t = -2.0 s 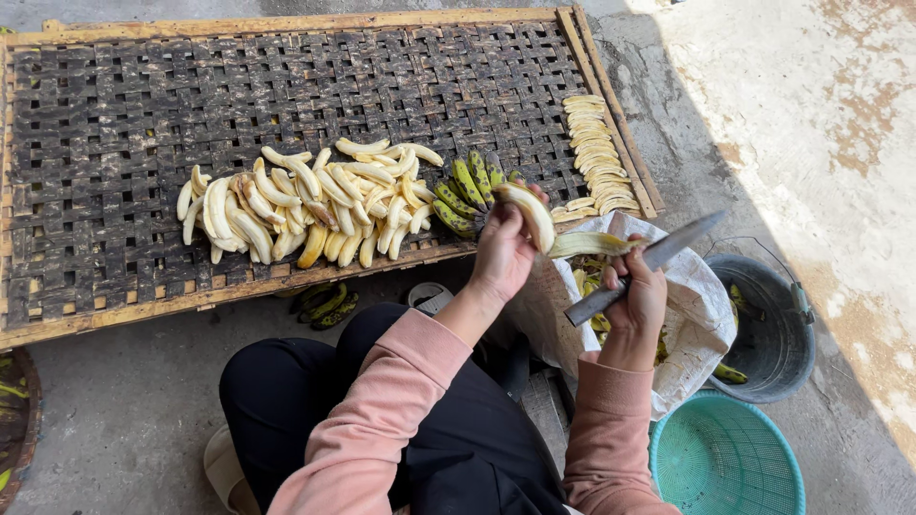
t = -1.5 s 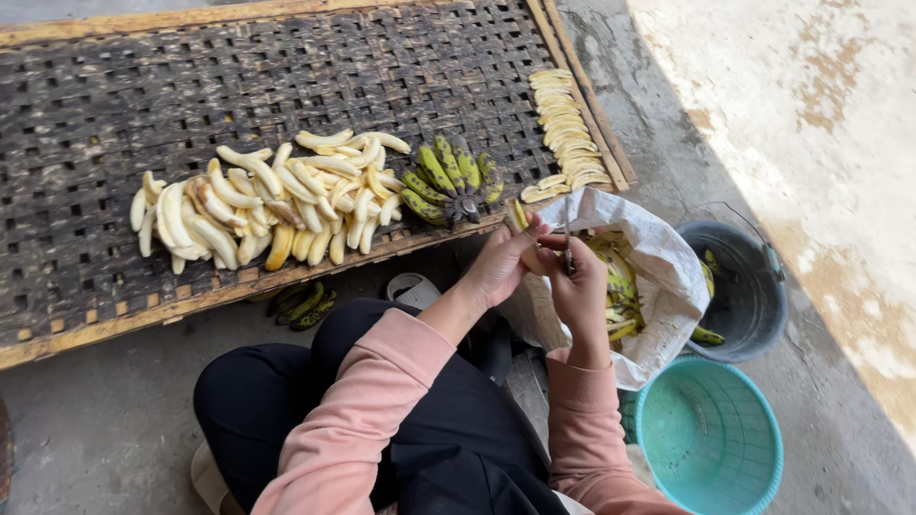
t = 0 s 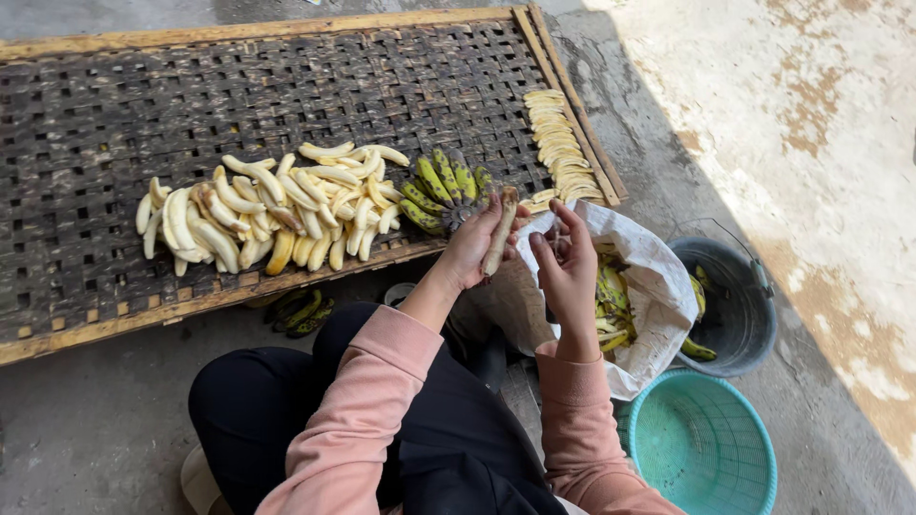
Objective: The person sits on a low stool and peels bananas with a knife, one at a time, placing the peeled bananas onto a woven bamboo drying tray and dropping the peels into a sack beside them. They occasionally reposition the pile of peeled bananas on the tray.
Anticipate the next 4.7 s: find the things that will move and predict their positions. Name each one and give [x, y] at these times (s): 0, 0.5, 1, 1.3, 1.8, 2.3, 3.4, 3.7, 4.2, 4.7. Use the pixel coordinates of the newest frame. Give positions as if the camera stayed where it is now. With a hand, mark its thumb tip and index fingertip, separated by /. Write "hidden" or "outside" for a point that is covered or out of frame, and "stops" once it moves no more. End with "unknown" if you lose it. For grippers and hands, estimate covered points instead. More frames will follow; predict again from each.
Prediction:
kitchen knife with dark handle: [558, 236] [531, 211] [610, 237] [556, 243] [455, 253] hidden [361, 141] [473, 174] [566, 249] [600, 273]
small banana: [499, 232] [486, 236] [456, 217] [445, 205] [434, 214] [446, 218] [297, 214] [161, 282] [134, 280] [134, 280]
small green banana: [419, 217] [419, 217] [419, 217] [419, 217] [419, 217] [419, 217] [419, 217] [419, 217] [419, 217] [416, 191]
left hand: [493, 194]/[523, 207] [487, 196]/[506, 197] [450, 174]/[463, 163] [424, 174]/[437, 161] [417, 173]/[433, 164] [433, 188]/[444, 178] [300, 159]/[307, 150] [161, 261]/[134, 256] [337, 184]/[325, 162] [456, 215]/[448, 203]
right hand: [534, 237]/[553, 205] [508, 200]/[511, 199] [606, 258]/[627, 231] [485, 265]/[495, 216] [466, 269]/[458, 230] [459, 251]/[455, 213] [388, 145]/[334, 93] [483, 205]/[494, 148] [561, 275]/[592, 234] [592, 300]/[628, 261]

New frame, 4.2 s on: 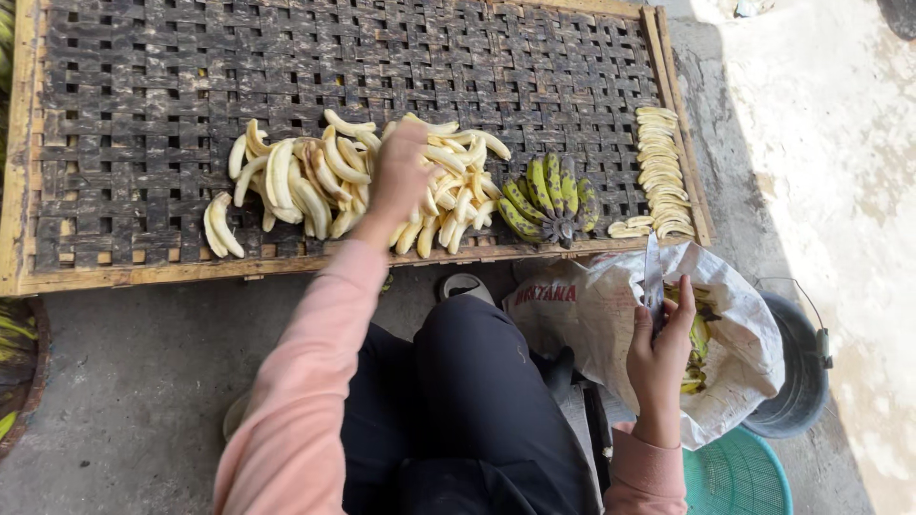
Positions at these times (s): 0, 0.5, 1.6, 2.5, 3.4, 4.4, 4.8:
kitchen knife with dark handle: [654, 286] [685, 319] [654, 303] [690, 291] [722, 322] [794, 275] [700, 301]
small green banana: [517, 222] [507, 188] [652, 278] [666, 285] [627, 250] [631, 290] [654, 280]
left hand: [428, 163]/[422, 137] [530, 216]/[525, 202] [655, 256]/[666, 261] [645, 270]/[655, 258] [598, 217]/[610, 204] [639, 293]/[642, 263] [641, 282]/[641, 268]
right hand: [641, 310]/[688, 279] [669, 344]/[720, 316] [652, 325]/[671, 298] [667, 278]/[670, 276] [706, 296]/[705, 291] [769, 281]/[762, 283] [681, 290]/[687, 278]

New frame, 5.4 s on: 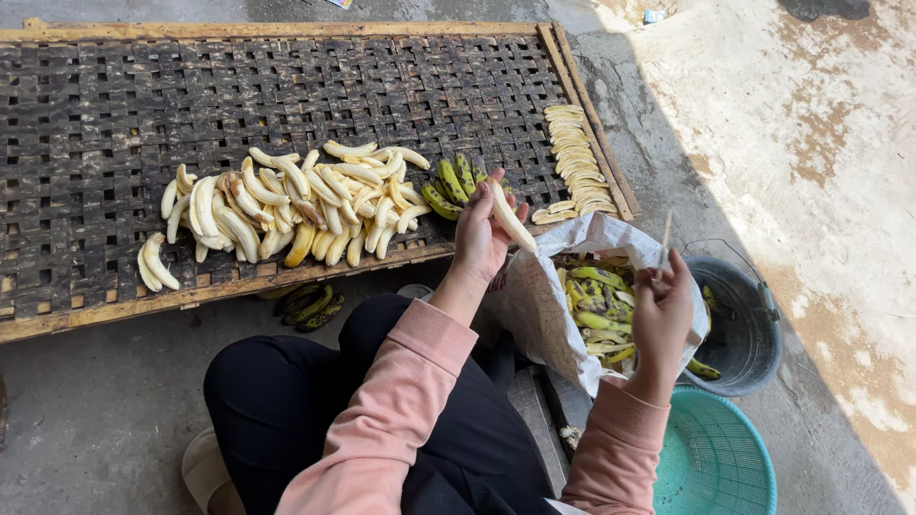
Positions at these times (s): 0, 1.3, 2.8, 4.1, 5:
kitchen knife with dark handle: [663, 257] [486, 260] [562, 203] [568, 241] [567, 244]
small green banana: [511, 219] [472, 224] [115, 252] [128, 264] [128, 264]
small dark-spotted banana: [507, 206] [507, 206] [507, 206] [532, 202] [519, 198]
left hand: [479, 184]/[496, 170] [443, 180]/[464, 177] [129, 250]/[106, 244] [545, 212]/[544, 207] [548, 240]/[563, 223]
right hand: [640, 271]/[664, 247] [492, 269]/[490, 230] [545, 196]/[544, 210] [538, 238]/[545, 222] [572, 270]/[580, 234]

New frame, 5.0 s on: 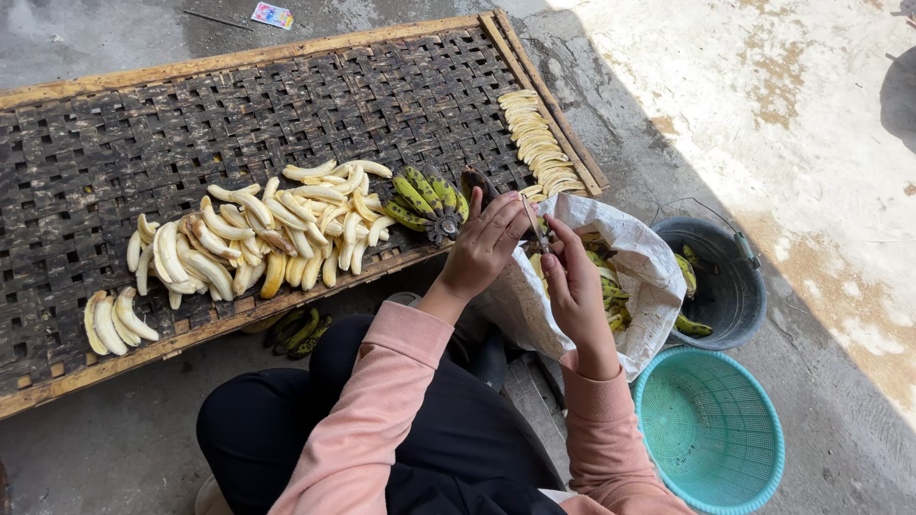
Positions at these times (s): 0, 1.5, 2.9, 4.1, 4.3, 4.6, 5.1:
kitchen knife with dark handle: [537, 229] [595, 219] [569, 231] [569, 252] [593, 254] [675, 260] [555, 257]
small dark-spotted banana: [482, 192] [530, 233] [526, 224] [507, 217] [512, 221] [531, 227] [457, 199]
left hand: [519, 228]/[530, 209] [519, 216]/[531, 195] [523, 213]/[529, 222] [538, 229]/[512, 207] [539, 237]/[532, 219] [525, 239]/[526, 220] [435, 169]/[443, 151]
right hand: [546, 254]/[547, 217] [584, 220]/[585, 222] [538, 225]/[539, 225] [545, 244]/[545, 241] [566, 245]/[566, 242] [648, 248]/[649, 247] [559, 261]/[560, 226]

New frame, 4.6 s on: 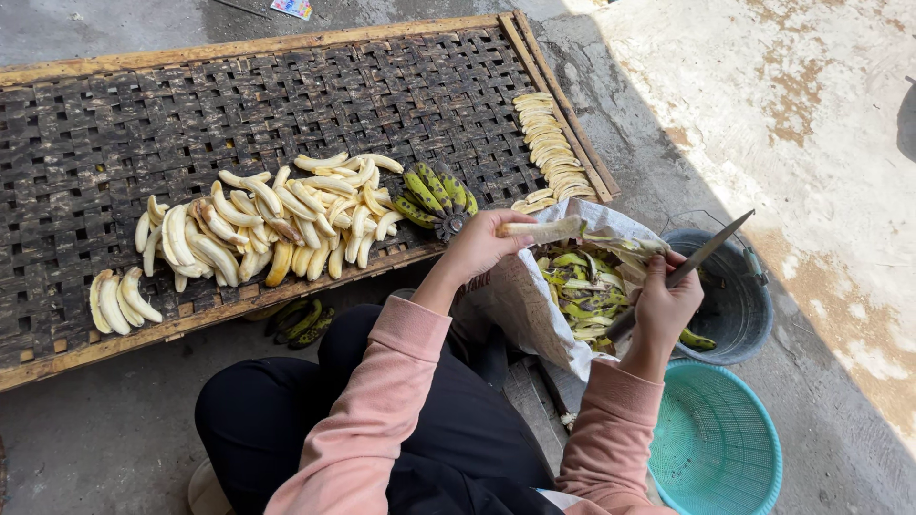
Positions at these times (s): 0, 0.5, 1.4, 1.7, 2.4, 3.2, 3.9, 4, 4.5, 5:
kitchen knife with dark handle: [683, 272] [562, 262] [461, 242] hidden hidden [463, 164] [490, 178] [477, 184] [483, 178] [505, 261]
small dark-spotted banana: [540, 230] [468, 198] [431, 201] [458, 222] [420, 242] [105, 282] [66, 315] stops
left hand: [532, 242]/[535, 223] [447, 166]/[456, 149] [411, 163]/[436, 166] [426, 178]/[450, 181] [403, 211]/[415, 203] [104, 270]/[102, 268] [216, 171]/[185, 147] [291, 149]/[265, 123] [415, 160]/[404, 146] [464, 187]/[451, 163]
right hand: [656, 258]/[657, 257] [566, 265]/[569, 231] [478, 269]/[468, 233] [475, 258]/[469, 221] [419, 259]/[418, 208] [466, 169]/[483, 148] [463, 208]/[476, 198] [459, 212]/[470, 197] [460, 200]/[478, 181] [492, 215]/[506, 183]

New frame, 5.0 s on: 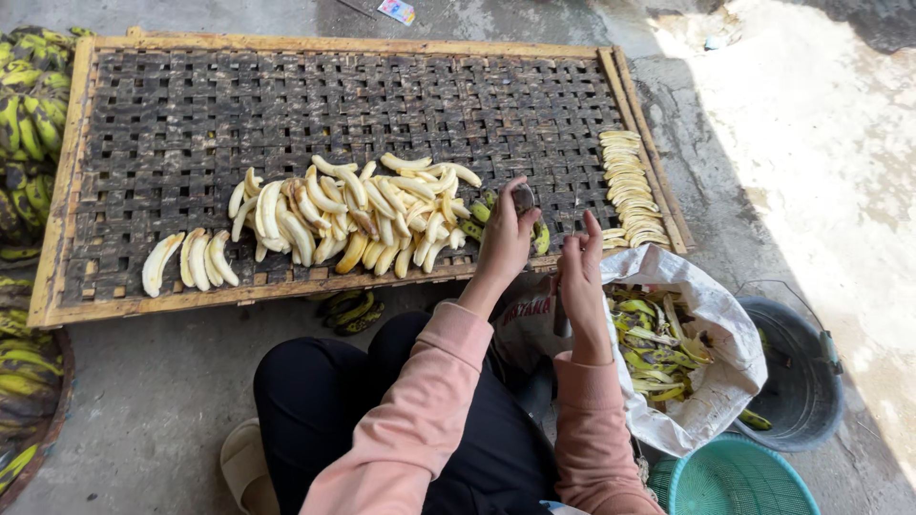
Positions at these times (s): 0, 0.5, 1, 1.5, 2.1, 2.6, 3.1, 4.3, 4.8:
kitchen knife with dark handle: [564, 293] [578, 242] [649, 309] [656, 295] [588, 279] [719, 279] [612, 297] [643, 291] [655, 283]
green banana with dark tip: [530, 215] [559, 242] [559, 229] [558, 241] [568, 245] [587, 303] [580, 304] [597, 273] [596, 291]
left hand: [537, 212]/[528, 187] [571, 242]/[583, 219] [563, 232]/[559, 204] [570, 239]/[580, 244] [574, 249]/[590, 244] [595, 290]/[627, 288] [607, 306]/[622, 302] [590, 261]/[603, 259] [602, 273]/[621, 290]
right hand: [561, 245]/[581, 216] [580, 259]/[604, 230] [673, 290]/[643, 282] [648, 315]/[675, 296] [593, 309]/[601, 272] [727, 275]/[729, 245] [621, 319]/[639, 269] [628, 275]/[619, 276] [635, 279]/[629, 285]

